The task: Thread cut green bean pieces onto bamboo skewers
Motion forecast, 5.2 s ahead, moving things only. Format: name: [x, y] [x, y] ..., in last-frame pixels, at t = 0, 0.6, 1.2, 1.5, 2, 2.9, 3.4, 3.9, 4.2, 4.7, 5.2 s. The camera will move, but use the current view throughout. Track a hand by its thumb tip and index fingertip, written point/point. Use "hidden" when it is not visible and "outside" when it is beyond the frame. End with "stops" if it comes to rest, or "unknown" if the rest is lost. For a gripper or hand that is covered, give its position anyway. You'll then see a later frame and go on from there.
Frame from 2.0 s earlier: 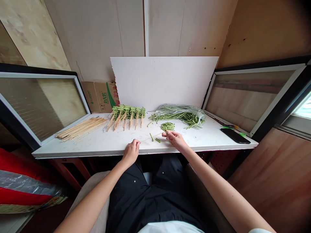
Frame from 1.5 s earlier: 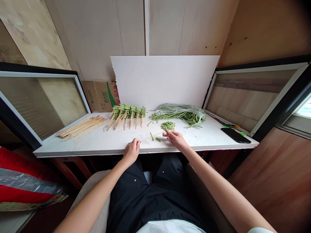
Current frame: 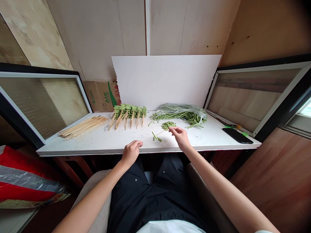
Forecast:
cut green bean piece: [170, 129] [157, 135] [155, 131] [153, 132] [153, 135] [155, 137] stops
cut green bean piece: [159, 140] [159, 140] [159, 140] [158, 139] [161, 138] [167, 132] stops
right hand: [170, 127]/[169, 129] [159, 135]/[160, 138] [166, 130]/[160, 136] [159, 139]/[159, 139] [160, 136]/[160, 135] [169, 131]/[167, 131] [169, 131]/[167, 132] stops

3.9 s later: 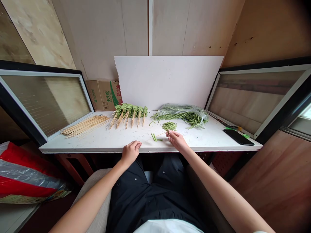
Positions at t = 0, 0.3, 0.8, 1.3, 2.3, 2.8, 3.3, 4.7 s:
cut green bean piece: [168, 132] [168, 133] [168, 133] [167, 133] [163, 130] [159, 134] [158, 136] hidden
left hand: [139, 144]/[141, 145] [138, 144]/[141, 145] [138, 144]/[141, 146] [137, 145]/[141, 146] [138, 149]/[143, 149] stops
right hand: [169, 131]/[167, 132] [169, 131]/[167, 132] [168, 132]/[167, 133] [167, 132]/[166, 133] [164, 132]/[163, 133] [159, 135]/[159, 136] [160, 135]/[158, 137] [171, 131]/[169, 133]

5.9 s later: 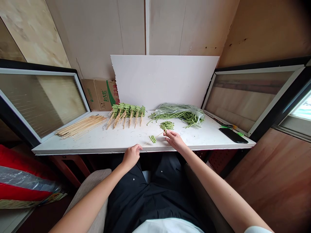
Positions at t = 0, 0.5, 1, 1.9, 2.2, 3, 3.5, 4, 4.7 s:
bamboo skewer with green bean pieces: [152, 139] [152, 140] [151, 139] [152, 139] [151, 139] [152, 137] [146, 131] [147, 132] [151, 137]
cut green bean piece: [165, 132] [165, 132] [165, 132] [165, 131] [164, 132] [156, 135] hidden hidden hidden
left hand: [138, 149]/[142, 150] [137, 149]/[142, 150] [137, 150]/[141, 150] [137, 150]/[142, 150] [137, 149]/[142, 150] [138, 147]/[142, 149] [135, 143]/[138, 146] [134, 143]/[137, 146] [136, 148]/[140, 148]
right hand: [167, 131]/[165, 132] [167, 131]/[165, 132] [166, 131]/[164, 132] [165, 130]/[164, 132] [163, 132]/[162, 134] [157, 135]/[156, 136] [150, 138]/[153, 140] [165, 129]/[165, 126] [165, 129]/[163, 130]

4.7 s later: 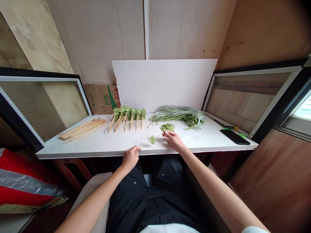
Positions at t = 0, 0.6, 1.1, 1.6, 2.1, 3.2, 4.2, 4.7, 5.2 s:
bamboo skewer with green bean pieces: [152, 140] [151, 140] [151, 140] [151, 141] [150, 141] [152, 141] [138, 135] [140, 139] [141, 139]
cut green bean piece: [164, 133] [164, 133] [163, 133] [163, 134] [161, 134] [155, 139] hidden hidden hidden
left hand: [137, 150]/[141, 151] [137, 150]/[141, 151] [137, 151]/[141, 151] [136, 152]/[141, 152] [135, 152]/[140, 152] [137, 151]/[141, 152] [122, 142]/[125, 141] [125, 140]/[127, 142] [125, 140]/[128, 142]
right hand: [166, 132]/[164, 132] [165, 132]/[163, 132] [165, 133]/[163, 133] [163, 133]/[162, 133] [162, 133]/[161, 135] [156, 138]/[156, 140] [157, 137]/[155, 140] [175, 123]/[172, 120] [177, 119]/[174, 118]

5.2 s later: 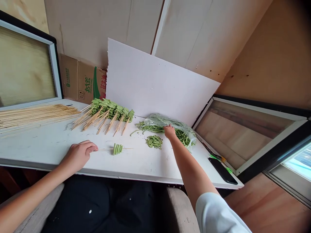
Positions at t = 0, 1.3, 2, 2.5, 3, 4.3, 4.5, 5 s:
long green bean: hidden [179, 121] hidden hidden [168, 123] [171, 116] [172, 112] [168, 111]
right hand: [167, 132]/[163, 129] [175, 112]/[175, 111] [164, 127]/[163, 125] [162, 124]/[163, 121] [165, 123]/[164, 123] [174, 110]/[170, 111] [173, 106]/[171, 107] [166, 110]/[166, 111]

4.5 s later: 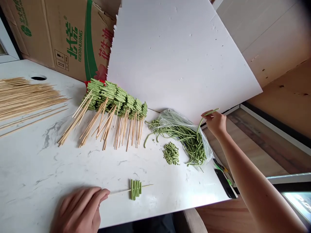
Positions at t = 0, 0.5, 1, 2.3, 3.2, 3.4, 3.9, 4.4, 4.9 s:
long green bean: [200, 123] [197, 121] [196, 130] [203, 110] [194, 88] [193, 82] [188, 78] [203, 89] [222, 147]
left hand: [101, 201]/[110, 191] [114, 183]/[120, 176] [193, 132]/[194, 127] [209, 86]/[209, 88] [215, 49]/[215, 46] [217, 49]/[217, 46] [210, 42]/[205, 47] [232, 44]/[241, 42] outside
right hand: [206, 116]/[202, 115] [196, 120]/[194, 119] [192, 127]/[189, 129] [193, 138]/[200, 131] [178, 144]/[184, 127] [177, 139]/[181, 126] [174, 133]/[176, 122] [177, 136]/[180, 121] [193, 144]/[178, 138]

